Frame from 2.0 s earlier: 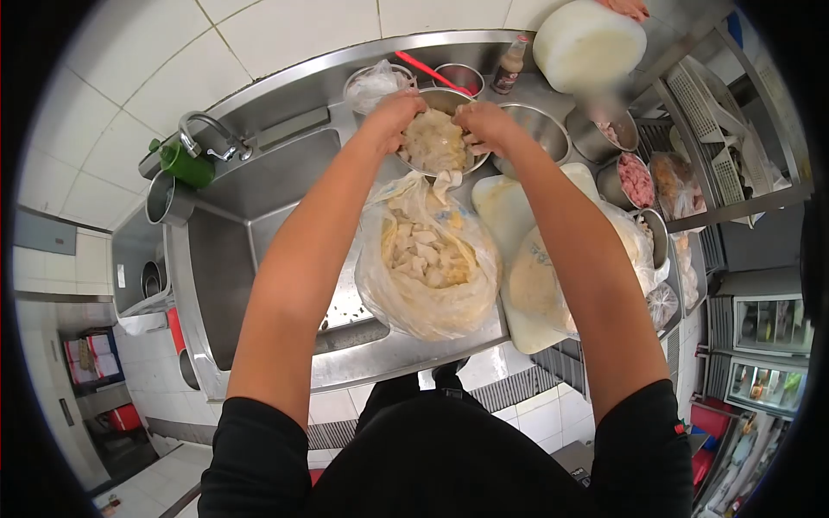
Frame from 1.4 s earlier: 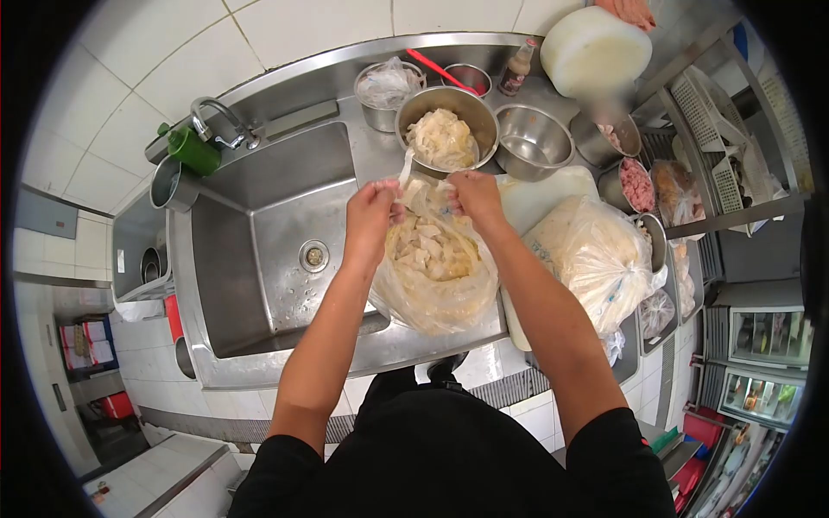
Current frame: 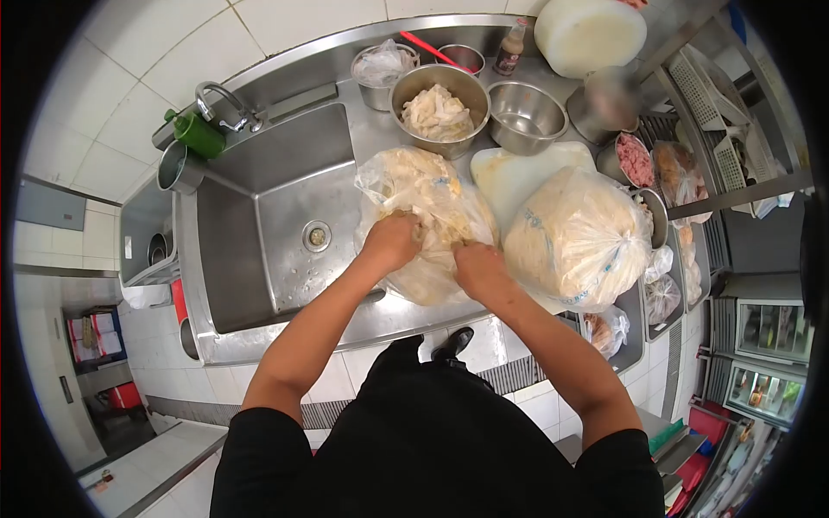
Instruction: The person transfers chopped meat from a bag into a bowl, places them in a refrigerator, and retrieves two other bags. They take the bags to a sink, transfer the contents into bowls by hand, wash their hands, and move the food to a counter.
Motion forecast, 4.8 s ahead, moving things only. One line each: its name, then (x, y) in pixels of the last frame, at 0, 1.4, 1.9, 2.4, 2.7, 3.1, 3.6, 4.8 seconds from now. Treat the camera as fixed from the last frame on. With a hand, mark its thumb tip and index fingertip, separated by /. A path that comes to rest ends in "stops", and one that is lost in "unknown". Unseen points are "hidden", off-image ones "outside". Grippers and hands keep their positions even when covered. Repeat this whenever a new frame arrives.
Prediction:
handful of pale meat strips: hidden (441, 199) (443, 199) (463, 83) (449, 67) (441, 105) hidden hidden
left hand: (421, 239)/(418, 222) (432, 215)/(439, 185) (446, 201)/(446, 175) (470, 63)/(474, 47) (456, 41)/(463, 36) (435, 73)/(443, 72) (416, 218)/(414, 203) (415, 167)/(423, 163)
right hand: (463, 257)/(460, 253) (438, 230)/(455, 192) (442, 213)/(442, 183) (465, 82)/(455, 63) (451, 57)/(447, 48) (460, 81)/(458, 74) (442, 230)/(440, 219) (427, 212)/(421, 164)

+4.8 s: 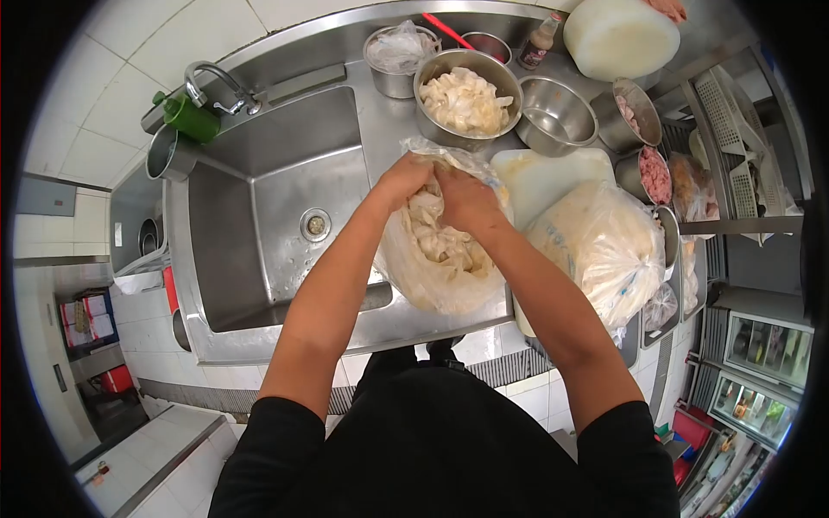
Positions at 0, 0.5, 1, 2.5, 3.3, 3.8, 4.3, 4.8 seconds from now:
handful of pale meat strips: hidden (434, 187) (445, 180) (492, 177) (473, 96) hidden hidden hidden
handful of pale meat strips: hidden hidden hidden hidden hidden (443, 225) (455, 211) (446, 210)
left hand: (433, 168)/(442, 163) (416, 143)/(427, 164) (425, 139)/(430, 151) (495, 147)/(490, 150) (462, 68)/(467, 64) (436, 240)/(429, 217) (443, 230)/(435, 200) (446, 235)/(438, 201)
right hand: (444, 217)/(439, 164) (444, 202)/(433, 162) (459, 206)/(452, 149) (496, 189)/(495, 144) (506, 77)/(500, 53) (462, 235)/(463, 203) (467, 228)/(472, 191) (455, 235)/(454, 198)

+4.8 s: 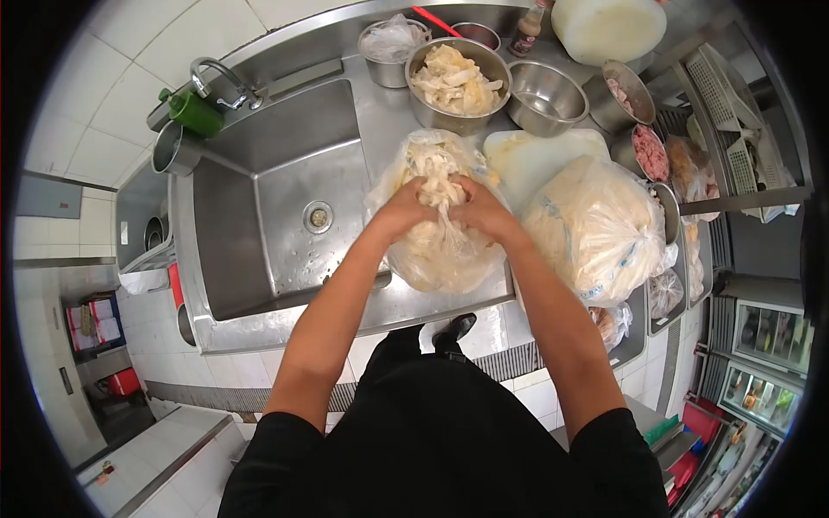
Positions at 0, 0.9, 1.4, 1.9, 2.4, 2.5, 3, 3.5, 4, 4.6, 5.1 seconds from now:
handful of pale meat strips: (440, 188) (489, 62) (465, 74) (453, 68) hidden hidden hidden hidden hidden hidden hidden
left hand: (441, 211)/(434, 181) (488, 67)/(493, 49) (451, 71)/(452, 53) (440, 98)/(444, 80) (390, 211)/(386, 191) (406, 202)/(409, 185) (394, 180)/(393, 165) (395, 209)/(385, 202) (376, 208)/(371, 204) (390, 246)/(398, 234) (423, 256)/(427, 243)
right hand: (450, 211)/(449, 177) (502, 74)/(486, 41) (475, 79)/(469, 55) (475, 88)/(470, 81) (463, 259)/(457, 252) (465, 265)/(460, 260) (455, 276)/(450, 273) (448, 213)/(446, 199) (445, 218)/(439, 204) (455, 214)/(442, 197) (473, 270)/(477, 256)

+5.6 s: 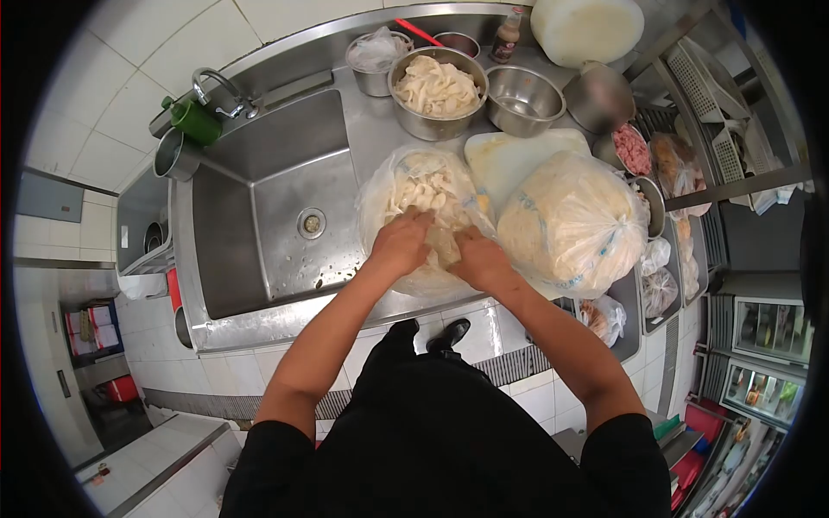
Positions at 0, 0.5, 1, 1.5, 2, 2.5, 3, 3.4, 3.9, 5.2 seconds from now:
handful of pale meat strips: hidden (430, 207) (433, 192) (439, 56) (437, 79) hidden hidden hidden hidden hidden
left hand: (427, 246)/(425, 218) (424, 235)/(417, 187) (436, 209)/(432, 176) (447, 51)/(451, 34) (418, 70)/(423, 65) (422, 169)/(427, 143) (425, 184)/(419, 167) (428, 211)/(435, 189) (429, 214)/(442, 200) (414, 204)/(418, 186)
right hand: (455, 260)/(458, 239) (433, 238)/(450, 189) (436, 209)/(435, 182) (441, 49)/(435, 36) (452, 58)/(454, 58) (459, 186)/(467, 161) (481, 161)/(480, 161) (479, 158)/(479, 153) (465, 192)/(466, 177) (455, 220)/(451, 217)

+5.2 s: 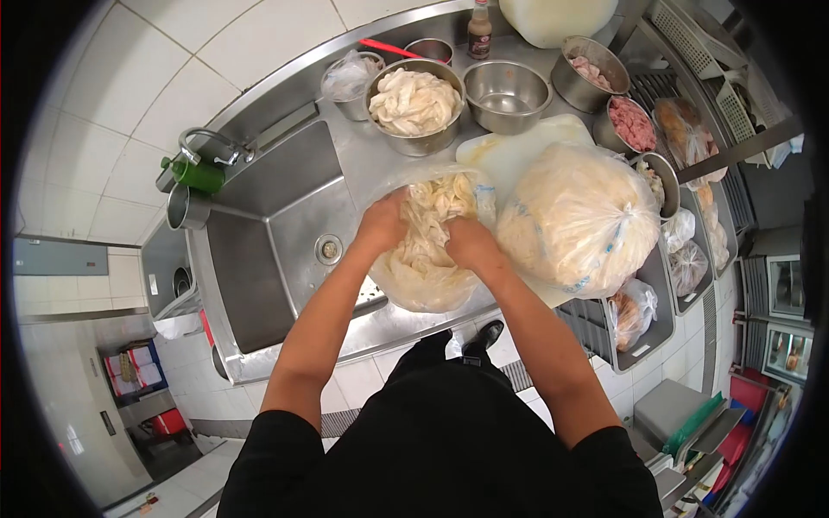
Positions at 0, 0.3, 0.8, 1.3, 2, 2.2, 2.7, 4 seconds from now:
open clear plastic bag of pale meat strips: (430, 237) (427, 235) (428, 246) (426, 245) (426, 244) (426, 246) (425, 261) (425, 261)
handful of pale meat strips: hidden hidden hidden hidden hidden hidden (428, 240) (400, 95)
left hand: (410, 225)/(412, 206) (440, 275)/(450, 233) (426, 249)/(432, 223) (407, 265)/(409, 235) (412, 277)/(417, 256) (411, 294)/(417, 278) (433, 262)/(422, 227) (332, 166)/(328, 146)
right hand: (452, 236)/(448, 232) (462, 259)/(459, 247) (466, 283)/(471, 256) (451, 264)/(448, 241) (452, 267)/(449, 256) (451, 297)/(453, 291) (431, 253)/(427, 237) (409, 96)/(410, 80)

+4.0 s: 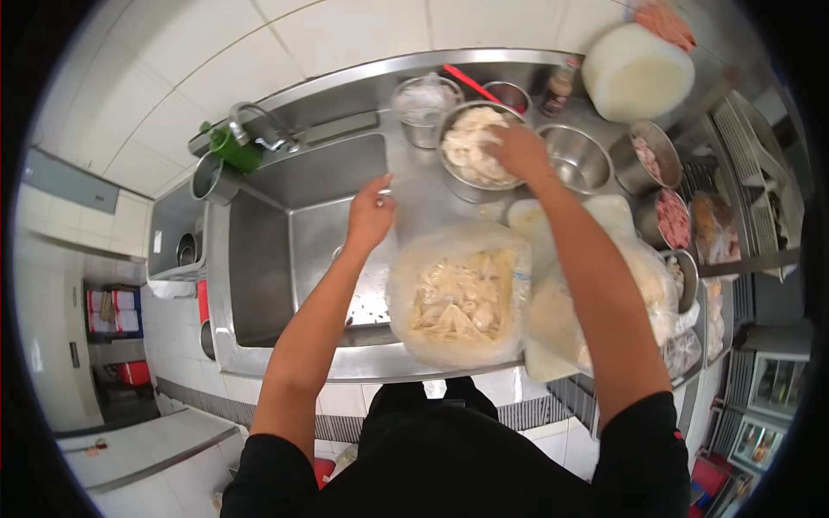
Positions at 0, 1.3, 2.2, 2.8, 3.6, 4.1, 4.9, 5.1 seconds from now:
left hand: (391, 193)/(390, 170) (272, 165)/(286, 154) (305, 171)/(306, 166) (310, 170)/(306, 155) (279, 139)/(283, 137) (347, 233)/(353, 230) (461, 223)/(465, 214) (461, 181)/(464, 181)
right hand: (486, 144)/(490, 127) (271, 163)/(278, 173) (254, 161)/(259, 166) (245, 150)/(252, 163) (265, 177)/(276, 176) (363, 230)/(368, 227) (475, 310)/(480, 306) (501, 291)/(503, 293)

